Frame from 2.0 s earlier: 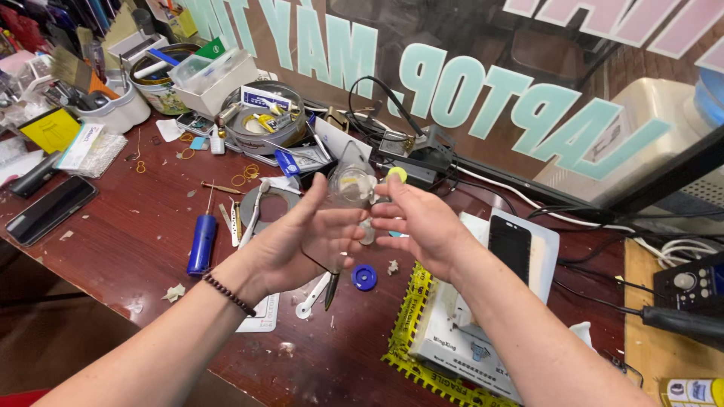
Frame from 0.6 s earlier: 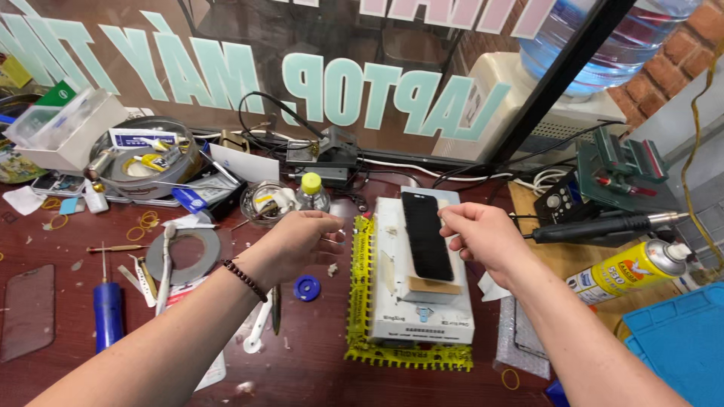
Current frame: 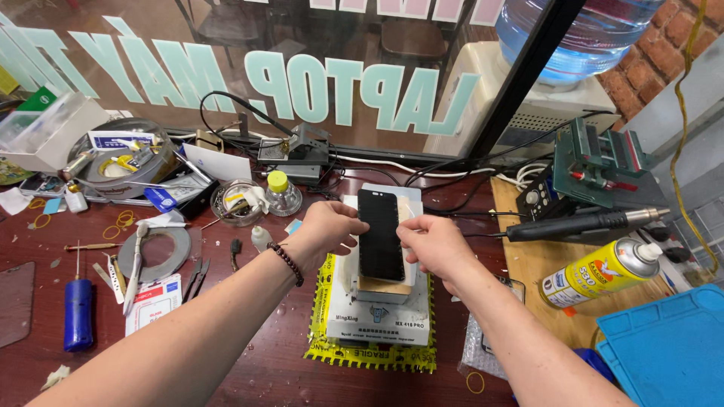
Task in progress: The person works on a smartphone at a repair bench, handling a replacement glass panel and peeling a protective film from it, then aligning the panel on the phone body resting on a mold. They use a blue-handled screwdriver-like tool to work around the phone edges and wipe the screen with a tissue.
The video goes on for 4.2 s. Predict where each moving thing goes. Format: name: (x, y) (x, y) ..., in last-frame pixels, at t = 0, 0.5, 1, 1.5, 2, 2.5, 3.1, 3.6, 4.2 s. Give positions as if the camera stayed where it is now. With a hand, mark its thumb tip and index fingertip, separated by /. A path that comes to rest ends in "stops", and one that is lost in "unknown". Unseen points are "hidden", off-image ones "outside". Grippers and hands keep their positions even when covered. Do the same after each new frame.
black phone display panel: (380, 235) (394, 186) (413, 187) (423, 188) (408, 195) (398, 210) (386, 235) (385, 233) (388, 199)
left hand: (366, 228)/(359, 222) (382, 211)/(385, 200) (385, 207)/(383, 184) (396, 223)/(393, 206) (393, 217)/(391, 204) (381, 211)/(382, 205) (365, 232)/(364, 228) (373, 232)/(366, 230) (369, 198)/(364, 201)
right hand: (400, 233)/(399, 236) (423, 212)/(419, 197) (447, 201)/(441, 188) (446, 204)/(440, 190) (447, 208)/(445, 198) (432, 215)/(433, 195) (408, 234)/(416, 220) (409, 231)/(418, 214) (421, 201)/(418, 189)

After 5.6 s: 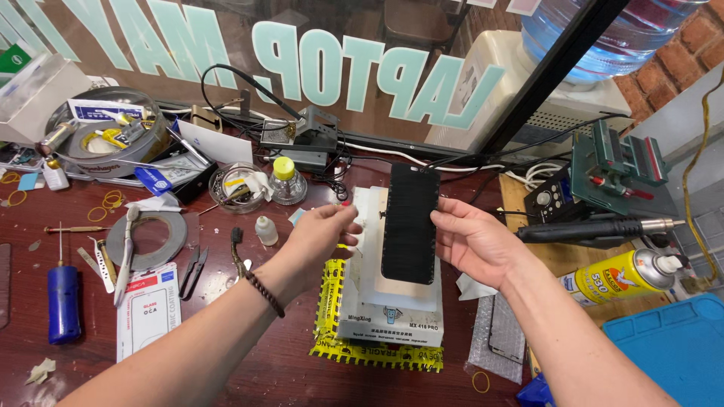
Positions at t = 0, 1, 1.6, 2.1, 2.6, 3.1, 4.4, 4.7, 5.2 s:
black phone display panel: (409, 224) (402, 241) (399, 245) stops
left hand: (353, 211)/(360, 219) (381, 231)/(373, 227) (377, 234)/(375, 216) (374, 229)/(371, 226) (365, 231)/(365, 227) (380, 244)/(362, 220) (369, 233)/(369, 229) (378, 234)/(371, 229) (374, 231)/(370, 209)
right hand: (437, 213)/(428, 201) (419, 232)/(426, 209) (416, 238)/(418, 221) (403, 241)/(418, 223) (400, 239)/(416, 220) (402, 242)/(417, 227) (400, 240)/(414, 236) (407, 237)/(411, 239) (413, 237)/(417, 238)

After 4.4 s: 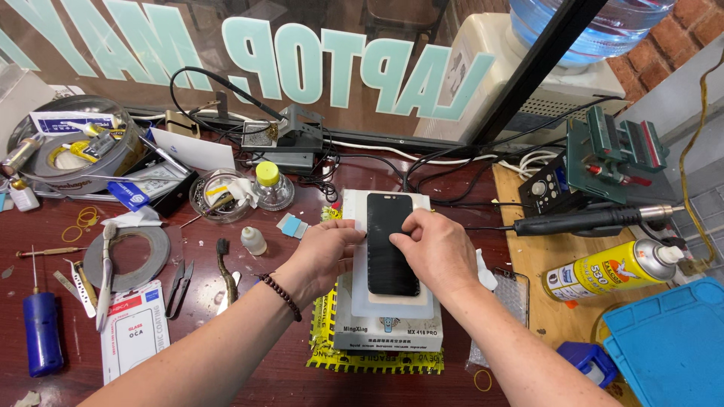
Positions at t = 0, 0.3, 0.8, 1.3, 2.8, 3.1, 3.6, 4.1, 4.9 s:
left hand: (362, 233)/(362, 228) (372, 232)/(364, 228) (367, 230)/(362, 207) (369, 231)/(368, 223) (367, 218)/(363, 200) (370, 238)/(366, 215) (392, 242)/(371, 230) (395, 250)/(386, 222) (394, 248)/(381, 228)
right hand: (394, 239)/(408, 233) (401, 235)/(405, 236) (407, 235)/(411, 235) (434, 238)/(433, 236) (445, 302)/(431, 313) (443, 259)/(447, 256) (408, 217)/(408, 194) (408, 226)/(407, 206) (414, 235)/(416, 224)

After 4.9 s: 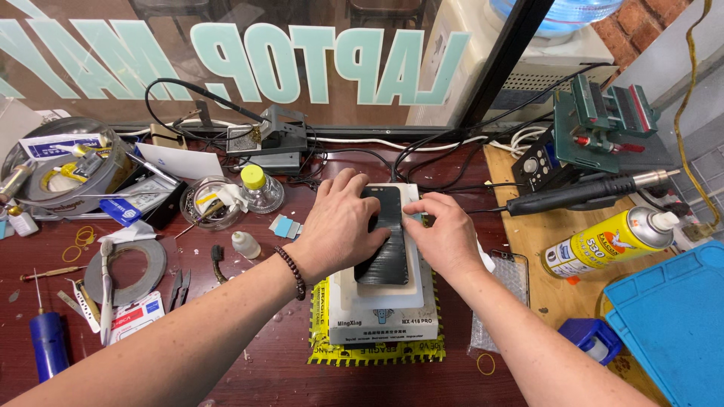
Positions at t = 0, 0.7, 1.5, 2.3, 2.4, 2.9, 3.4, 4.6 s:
black phone display panel: (381, 235) (377, 238) (379, 237) (416, 194) (420, 191) (414, 200) (414, 199) (437, 194)
left hand: (385, 236)/(371, 217) (373, 200)/(368, 195) (337, 230)/(337, 234) (381, 233)/(374, 233) (380, 231)/(373, 225) (383, 220)/(376, 207) (380, 226)/(379, 217) (399, 233)/(389, 188)
right hand: (406, 221)/(408, 210) (400, 224)/(408, 214) (406, 220)/(409, 211) (434, 196)/(423, 182) (439, 192)/(432, 181) (445, 195)/(430, 182) (437, 201)/(427, 180) (461, 192)/(455, 180)

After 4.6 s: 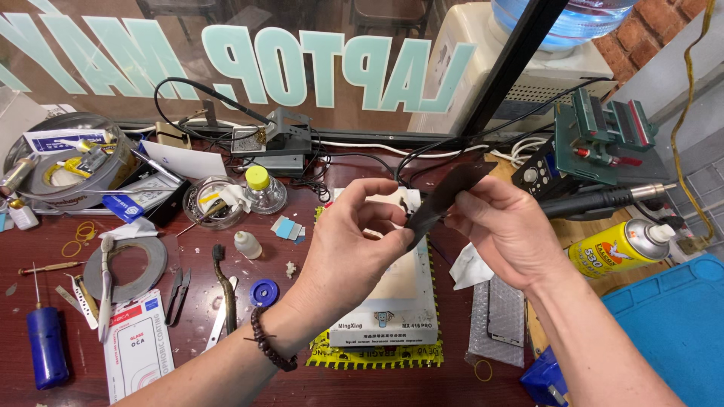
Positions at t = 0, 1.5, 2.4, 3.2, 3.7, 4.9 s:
black phone display panel: (443, 200) (413, 219) (402, 229) (398, 235) (398, 239) (401, 222)
translucent white silicone mat: (390, 260) (390, 260) (390, 260) (390, 260) (390, 260) (364, 250)
left hand: (406, 236)/(397, 192) (383, 215)/(381, 200) (376, 217)/(373, 211) (368, 219)/(373, 212) (370, 226)/(373, 214) (337, 218)/(331, 211)
right hand: (466, 198)/(460, 187) (439, 198)/(430, 191) (428, 202)/(420, 190) (427, 209)/(420, 195) (426, 213)/(420, 200) (430, 201)/(426, 193)

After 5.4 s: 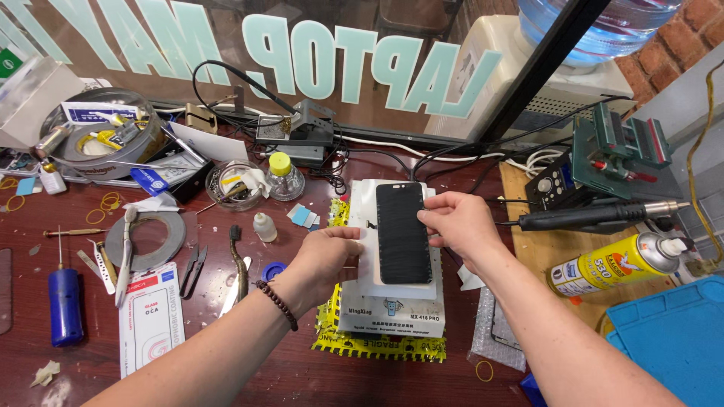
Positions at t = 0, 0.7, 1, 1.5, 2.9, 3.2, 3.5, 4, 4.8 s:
black phone display panel: (403, 233) (397, 237) (396, 238) (393, 238) (388, 241) (388, 239) (389, 237) (383, 228) (403, 232)
left hand: (363, 247)/(369, 236) (373, 252)/(363, 232) (372, 252)/(359, 228) (368, 250)/(361, 197) (373, 223)/(375, 215) (376, 220)/(374, 209) (375, 219)/(376, 204) (309, 244)/(306, 235) (379, 256)/(367, 263)
right hand: (421, 214)/(423, 207) (416, 219)/(421, 211) (422, 219)/(423, 213) (427, 217)/(425, 204) (410, 231)/(426, 204) (408, 232)/(425, 204) (419, 223)/(431, 206) (420, 186)/(414, 193) (413, 237)/(417, 235)

